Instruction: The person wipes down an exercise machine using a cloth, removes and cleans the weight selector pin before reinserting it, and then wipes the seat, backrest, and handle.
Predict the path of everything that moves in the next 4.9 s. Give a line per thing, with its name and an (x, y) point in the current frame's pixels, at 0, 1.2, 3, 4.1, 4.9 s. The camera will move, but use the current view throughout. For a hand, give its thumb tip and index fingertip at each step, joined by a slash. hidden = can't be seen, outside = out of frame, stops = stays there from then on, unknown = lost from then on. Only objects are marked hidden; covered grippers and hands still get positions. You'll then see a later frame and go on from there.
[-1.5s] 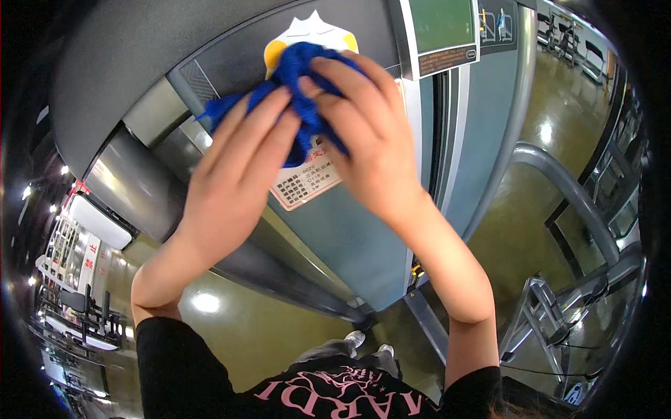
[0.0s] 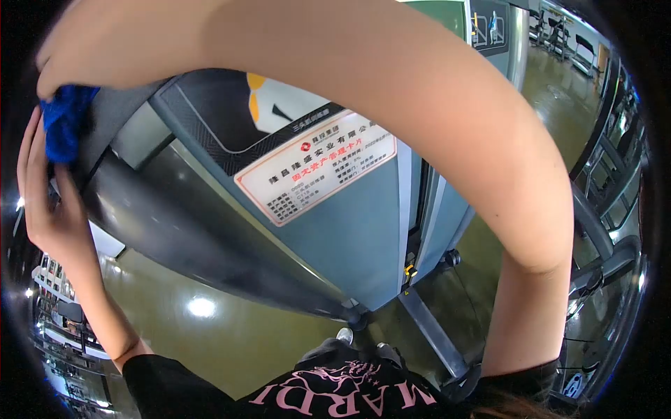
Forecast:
blue cleaning cloth: (66, 120) (95, 54) outside outside outside
left hand: (52, 159)/(47, 115) (50, 123)/(55, 87) outside outside outside
right hand: (72, 96)/(56, 98) (109, 69)/(91, 37) outside outside outside

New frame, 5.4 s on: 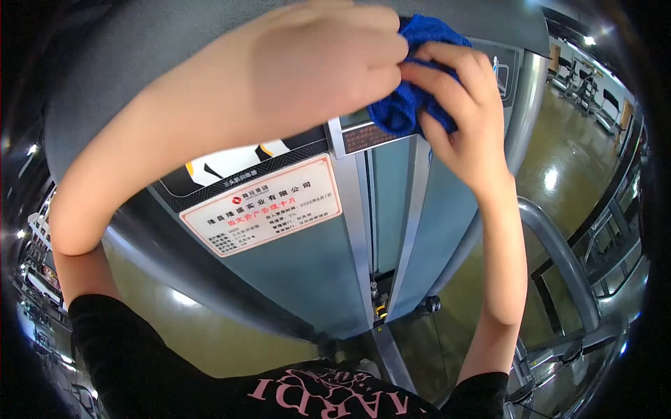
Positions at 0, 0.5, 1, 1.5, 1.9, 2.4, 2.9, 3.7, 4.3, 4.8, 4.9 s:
blue cleaning cloth: (417, 75) (406, 67) (372, 134) (309, 228) (378, 100) (420, 59) (421, 82) (413, 94) (408, 104) (344, 205) (336, 220)
left hand: (346, 89)/(372, 74) (337, 70)/(349, 59) (315, 183)/(333, 159) (277, 260)/(294, 244) (283, 153)/(321, 119) (358, 67)/(390, 55) (359, 103)/(398, 86) (342, 130)/(352, 114) (347, 138)/(370, 113) (299, 250)/(318, 229) (294, 263)/(313, 244)
right hand: (428, 105)/(401, 72) (426, 57)/(403, 32) (394, 170)/(371, 148) (335, 256)/(311, 247) (424, 121)/(414, 86) (458, 65)/(449, 41) (458, 95)/(451, 71) (445, 120)/(431, 95) (437, 121)/(428, 93) (369, 234)/(358, 223) (359, 245)/(348, 237)

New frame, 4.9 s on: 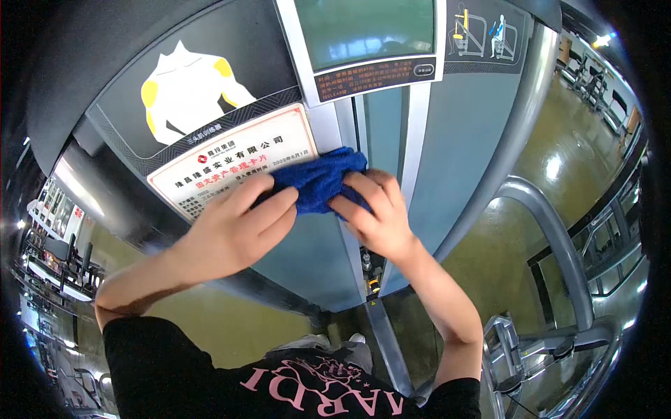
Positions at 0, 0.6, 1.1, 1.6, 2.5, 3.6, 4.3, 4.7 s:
blue cleaning cloth: (318, 181) (294, 155) (310, 202) (315, 265) (274, 239) (293, 286) (286, 265) (321, 286)
left hand: (269, 229)/(290, 207) (234, 205)/(254, 181) (267, 239)/(279, 228) (285, 288)/(296, 280) (248, 269)/(260, 261) (273, 293)/(283, 288) (270, 282)/(284, 275) (308, 295)/(315, 291)
right hand: (344, 211)/(331, 201) (335, 188)/(311, 172) (324, 228)/(318, 218) (322, 278)/(319, 270) (288, 251)/(278, 248) (296, 300)/(308, 281) (277, 286)/(284, 270) (312, 292)/(326, 283)

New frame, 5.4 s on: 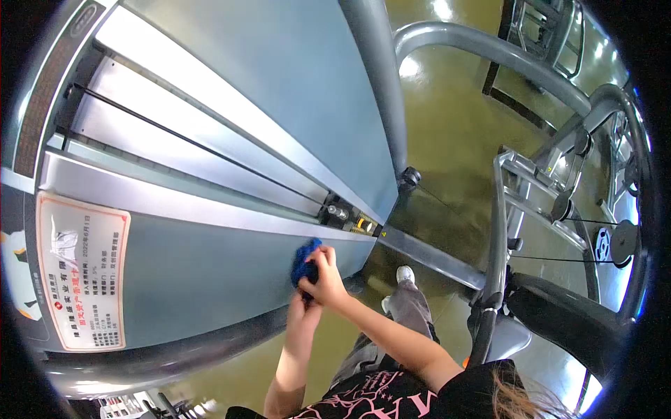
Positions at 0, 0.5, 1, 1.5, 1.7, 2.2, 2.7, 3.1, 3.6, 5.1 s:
blue cleaning cloth: (306, 264) (334, 170) (289, 126) (335, 162) (344, 162) (301, 72) (372, 145) (317, 4) (372, 111) (379, 259)
left hand: (316, 295)/(313, 277) (322, 200)/(334, 192) (281, 167)/(300, 149) (324, 187)/(335, 180) (334, 180)/(343, 176) (292, 112)/(321, 95) (360, 159)/(367, 154) (311, 40)/(337, 28) (362, 128)/(372, 124) (369, 258)/(379, 256)
right hand: (304, 279)/(308, 258) (335, 191)/(343, 157) (286, 148)/(289, 100) (335, 172)/(343, 138) (342, 170)/(352, 140) (303, 87)/(303, 38) (370, 148)/(381, 124) (318, 14)/outside (368, 118)/(380, 89) (388, 237)/(389, 235)

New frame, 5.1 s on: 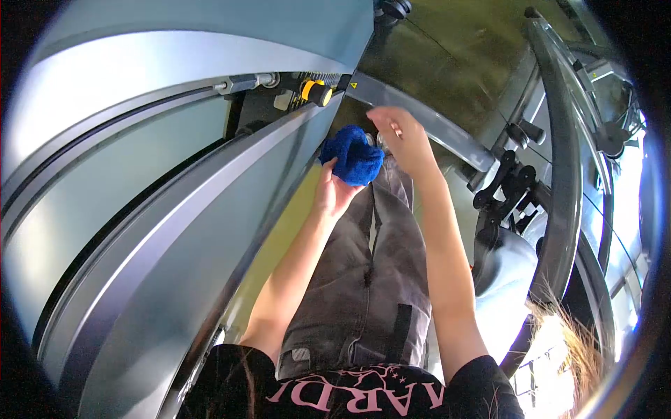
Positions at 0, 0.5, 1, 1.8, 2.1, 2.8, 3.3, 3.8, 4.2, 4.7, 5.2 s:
blue cleaning cloth: (353, 155) (338, 156) (335, 157) (336, 158) (335, 161) (340, 165) (351, 145) (340, 148) (355, 137) (372, 124) (371, 120)
yellow-handled weight selector pin: (319, 85) (319, 85) (319, 85) (319, 85) (319, 85) (319, 85) (317, 84) (357, 105) (384, 127) (385, 131) (393, 138)
left hand: (334, 156)/(353, 146) (321, 160)/(336, 146) (319, 159)/(335, 144) (323, 156)/(339, 143) (320, 157)/(335, 144) (328, 156)/(342, 150) (327, 148)/(344, 138) (326, 148)/(343, 140) (342, 137)/(358, 131) (357, 133)/(374, 119) (377, 127)/(377, 126)
right hand: (375, 123)/(374, 114) (305, 105)/(321, 89) (305, 105)/(325, 99) (311, 102)/(324, 85) (314, 108)/(327, 92) (337, 111)/(347, 87) (314, 99)/(321, 79) (364, 119)/(370, 107) (392, 140)/(397, 128) (394, 145)/(396, 135) (388, 147)/(392, 137)

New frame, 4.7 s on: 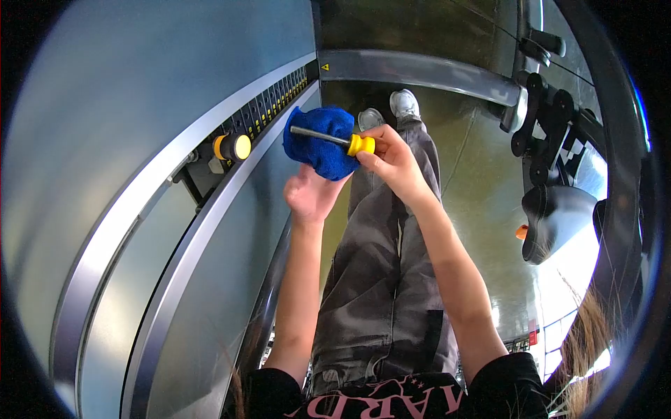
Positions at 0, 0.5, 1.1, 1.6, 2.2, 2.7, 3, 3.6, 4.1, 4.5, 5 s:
blue cleaning cloth: (320, 142) (320, 135) (327, 131) (318, 133) (329, 130) (324, 132) (306, 139) (327, 150) (348, 141) (321, 139) (319, 148)
yellow-handled weight selector pin: (341, 141) (355, 146) (365, 152) (369, 162) (377, 152) (368, 154) (385, 129) (278, 122) (262, 122) (273, 120) (269, 126)
left hand: (301, 168)/(324, 131) (328, 143)/(334, 135) (325, 132)/(342, 135) (308, 131)/(320, 132) (326, 143)/(337, 132) (325, 143)/(333, 135) (303, 144)/(314, 137) (322, 147)/(339, 138) (323, 154)/(338, 144) (321, 152)/(334, 144) (317, 148)/(332, 139)
right hand: (358, 156)/(361, 138) (352, 162)/(355, 143) (375, 152)/(366, 160) (377, 179)/(385, 159) (382, 172)/(391, 149) (379, 164)/(382, 154) (397, 140)/(401, 131) (288, 134)/(297, 120) (268, 132)/(277, 116) (282, 127)/(288, 110) (280, 133)/(283, 118)

